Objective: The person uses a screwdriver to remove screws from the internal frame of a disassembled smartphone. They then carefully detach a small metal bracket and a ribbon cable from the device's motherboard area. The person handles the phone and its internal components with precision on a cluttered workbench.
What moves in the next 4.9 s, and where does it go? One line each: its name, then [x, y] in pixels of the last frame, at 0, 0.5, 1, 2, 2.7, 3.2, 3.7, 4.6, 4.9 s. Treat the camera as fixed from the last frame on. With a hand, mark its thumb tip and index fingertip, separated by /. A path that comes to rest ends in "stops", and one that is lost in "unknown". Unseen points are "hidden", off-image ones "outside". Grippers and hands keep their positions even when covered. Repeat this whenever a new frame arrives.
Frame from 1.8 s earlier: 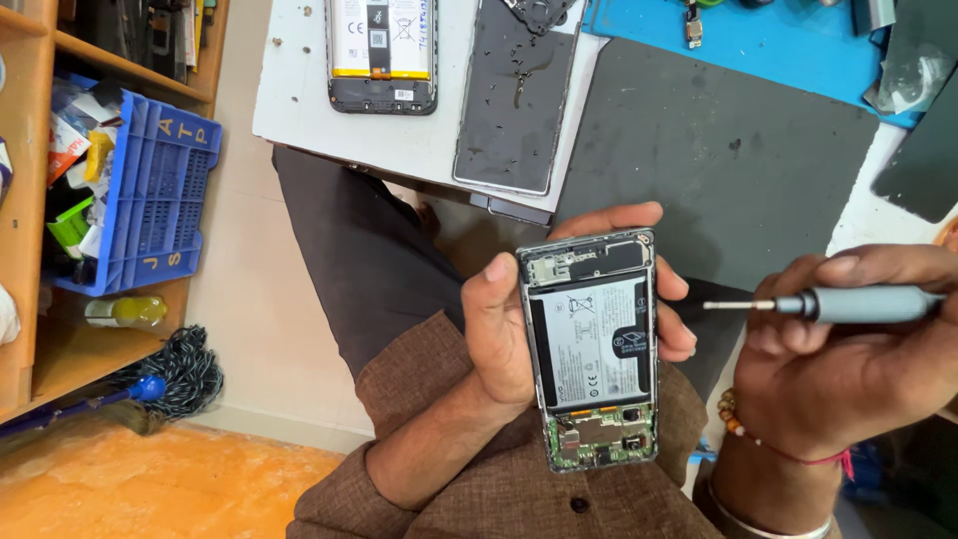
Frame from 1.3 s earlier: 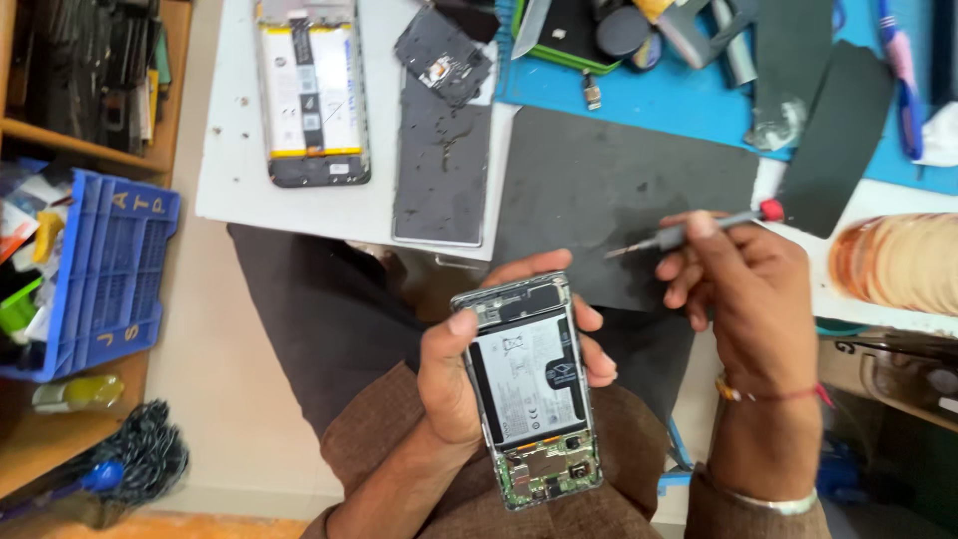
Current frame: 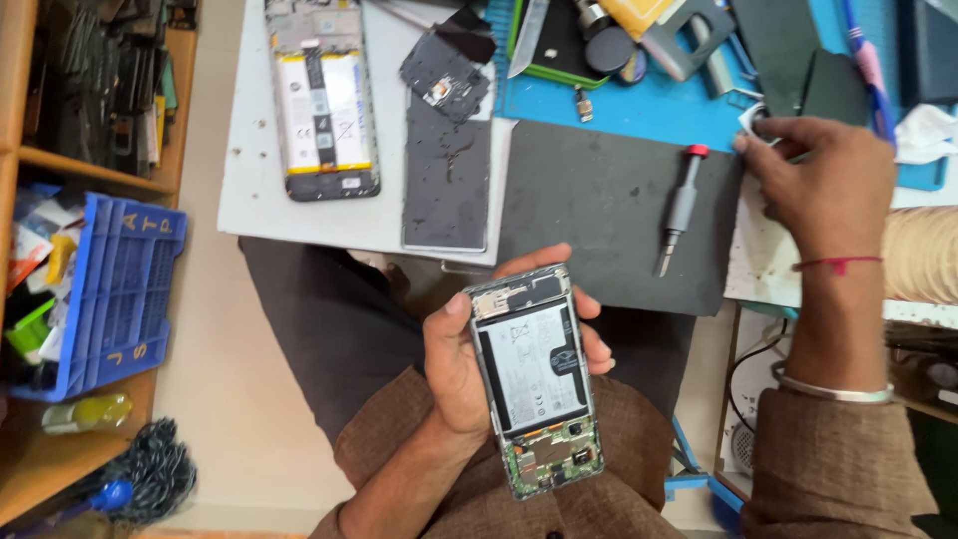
small black and silver phone bracket: [519, 293] [521, 292] [518, 289] [521, 324] [523, 339] [511, 333] stops
left hand: [460, 291]/[563, 248] [463, 289]/[561, 261] [464, 286]/[560, 261] [469, 343]/[559, 280] [473, 360]/[560, 291] [493, 372]/[529, 281] [445, 333]/[558, 279] [419, 317]/[560, 290] [423, 323]/[562, 291]
right hand: [747, 143]/[768, 129] [771, 133]/[773, 120] [805, 141]/[803, 132] [599, 302]/[613, 278] [593, 313]/[608, 296] [565, 321]/[563, 304] [596, 311]/[594, 292] [607, 311]/[618, 275] [605, 310]/[619, 293]

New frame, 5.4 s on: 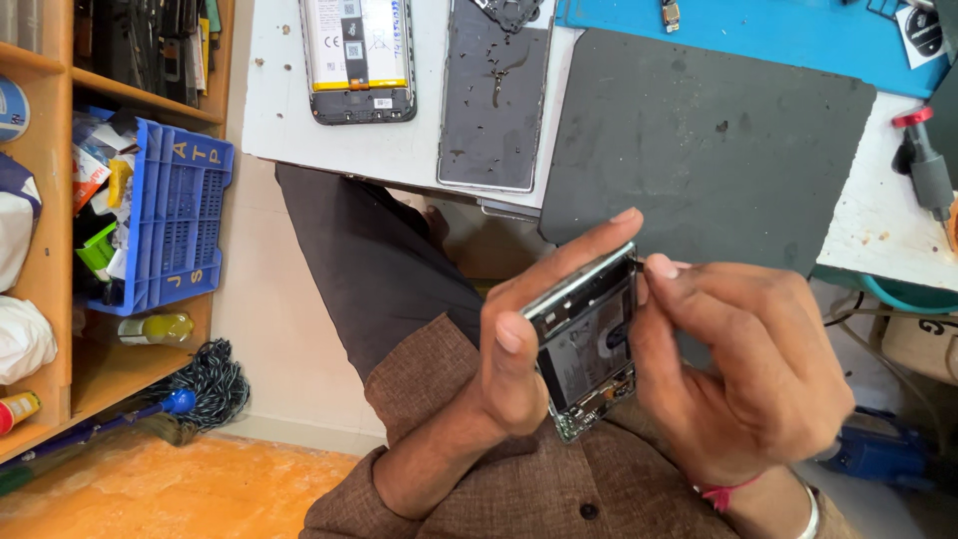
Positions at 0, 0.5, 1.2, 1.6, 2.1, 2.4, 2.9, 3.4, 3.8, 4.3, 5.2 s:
opened smartphone with gray battery and green motherboard: [584, 347] [576, 367] [583, 365] [582, 376] [567, 376] [562, 373] [558, 375] [561, 377] [566, 380] [558, 387] [560, 390]
small thin gray pry tool: [639, 264] [664, 264] [694, 239] [655, 253] [610, 270] [596, 261] [622, 266] [636, 277] [622, 265] [629, 275] [640, 293]
small black and silver phone bracket: [581, 298] [575, 288] [584, 278] [583, 285] [563, 285] [558, 277] [580, 290] [587, 303] [586, 293] [584, 294] [598, 322]
left hand: [498, 319]/[617, 234] [472, 249]/[635, 252] [487, 240]/[644, 247] [493, 248]/[652, 252] [489, 251]/[639, 241] [495, 245]/[634, 235] [508, 242]/[634, 253] [509, 243]/[633, 213] [513, 239]/[631, 213] [526, 262]/[628, 235] [525, 259]/[641, 221]
right hand: [650, 278]/[670, 269] [683, 281]/[691, 265] [711, 257]/[733, 228] [670, 262]/[670, 240] [621, 294]/[625, 259] [612, 284]/[608, 261] [664, 269]/[648, 247] [675, 273]/[655, 250] [670, 278]/[661, 249] [650, 280]/[624, 264] [675, 293]/[666, 268]

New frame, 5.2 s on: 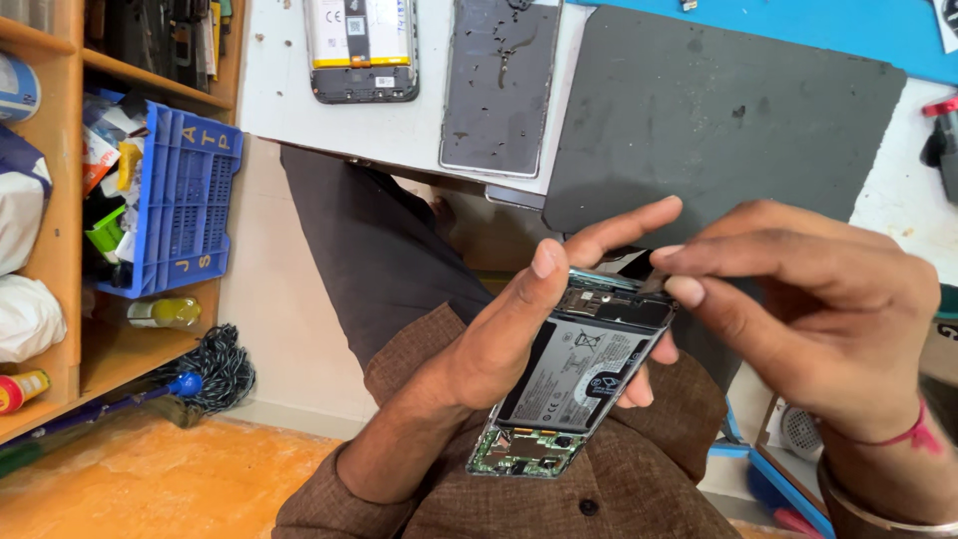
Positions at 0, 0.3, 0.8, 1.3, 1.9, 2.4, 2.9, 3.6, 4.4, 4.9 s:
opened smartphone with gray battery and green motherboard: [569, 377] [566, 381] [574, 391] [576, 378] [567, 368] [577, 354] [578, 347] [584, 337] [578, 350] [596, 311]
small thin gray pry tool: [654, 280] [655, 291] [655, 309] [717, 283] hidden hidden hidden [727, 135] stops
small black and silver phone bracket: [612, 305] [614, 311] [635, 324] [642, 308] [844, 286] [767, 91] stops
left hand: [538, 241]/[656, 208] [547, 248]/[661, 221] [568, 262]/[664, 241] [581, 283]/[655, 231] [541, 262]/[638, 211] [509, 200]/[639, 192] [505, 191]/[635, 194] [510, 196]/[644, 200] [472, 219]/[639, 210] [452, 202]/[621, 149]
right hand: [689, 282]/[681, 256] [699, 300]/[675, 274] [688, 302]/[664, 294] [751, 304]/[741, 269] [760, 284]/[790, 263] [786, 157]/[805, 129] [731, 146]/[759, 98] [716, 232]/[720, 218] [685, 283]/[701, 269] [641, 329]/[622, 298]

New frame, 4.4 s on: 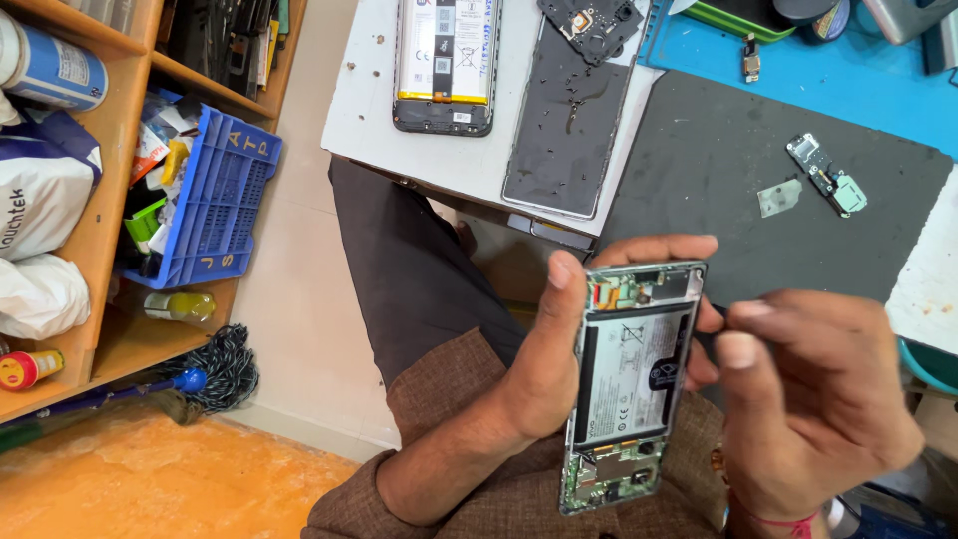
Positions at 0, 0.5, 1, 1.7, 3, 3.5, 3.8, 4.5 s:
opened smartphone with gray battery and green motherboard: [630, 382] [640, 348] [660, 341] [648, 343] [641, 349] stops
left hand: [547, 251]/[693, 259] [534, 234]/[684, 203] [589, 264]/[603, 221] [579, 267]/[581, 234] [575, 274]/[581, 257] [572, 267]/[583, 248] [572, 269]/[579, 259] [565, 274]/[580, 256]
right hand: [733, 330]/[749, 319] [676, 371]/[656, 339] [691, 366]/[677, 346] [664, 371]/[666, 362] [656, 381]/[662, 373] stops

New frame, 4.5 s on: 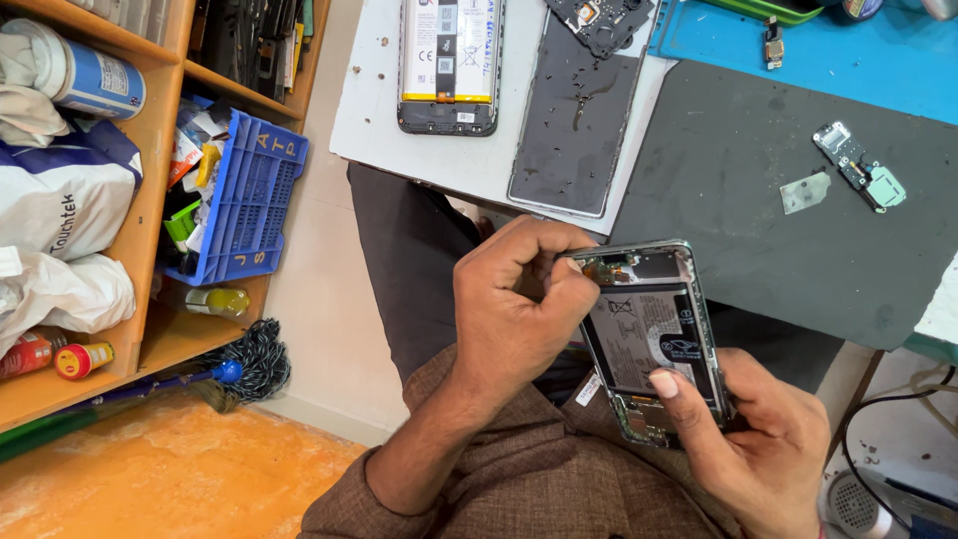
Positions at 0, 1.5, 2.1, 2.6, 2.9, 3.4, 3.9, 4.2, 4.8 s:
opened smartphone with gray battery and green motherboard: [648, 344] [642, 341] [653, 350] [659, 342] [656, 337] [647, 331] [652, 332] [661, 335] [667, 346]
left hand: [573, 269]/[587, 250] [564, 265]/[583, 253] [572, 267]/[593, 245] [581, 275]/[598, 229] [582, 272]/[592, 218] [580, 263]/[590, 227] [574, 278]/[594, 218] [580, 280]/[603, 219] [591, 262]/[625, 224]
right hand: [666, 377]/[674, 367] [664, 375]/[675, 369] [683, 372]/[667, 359] [683, 374]/[679, 357] [671, 373]/[688, 362] [648, 364]/[679, 351] [677, 371]/[685, 355] [685, 370]/[686, 353] [701, 364]/[673, 341]

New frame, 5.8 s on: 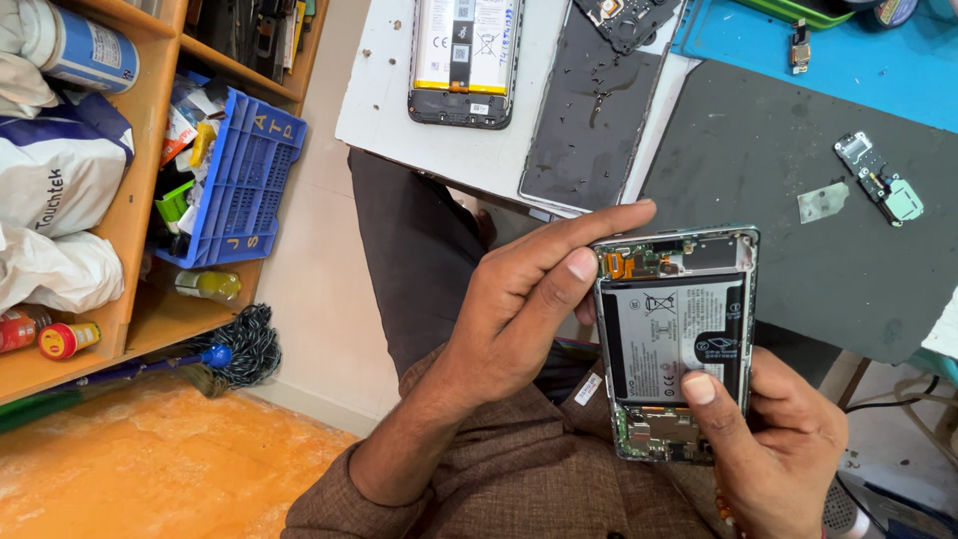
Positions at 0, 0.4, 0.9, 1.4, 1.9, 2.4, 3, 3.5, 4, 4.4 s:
opened smartphone with gray battery and green motherboard: [674, 343] [671, 349] [662, 333] [642, 225] [712, 318] [739, 319] [722, 290] [599, 184] [600, 187] [408, 151]
left hand: [586, 256]/[634, 211] [581, 259]/[629, 219] [632, 310]/[647, 284] [607, 261]/[617, 240] [557, 233]/[687, 283] [727, 349]/[755, 255] [712, 329]/[725, 252] [630, 228]/[626, 148] [621, 233]/[627, 157] [401, 182]/[395, 99]
right hand: [695, 379]/[696, 354] [708, 374]/[684, 352] [704, 374]/[665, 332] [773, 314]/[767, 281] [890, 241]/[893, 152] [867, 277]/[884, 200] [806, 298]/[847, 224] [715, 315]/[720, 293] [729, 311]/[718, 301] [725, 311]/[776, 272]

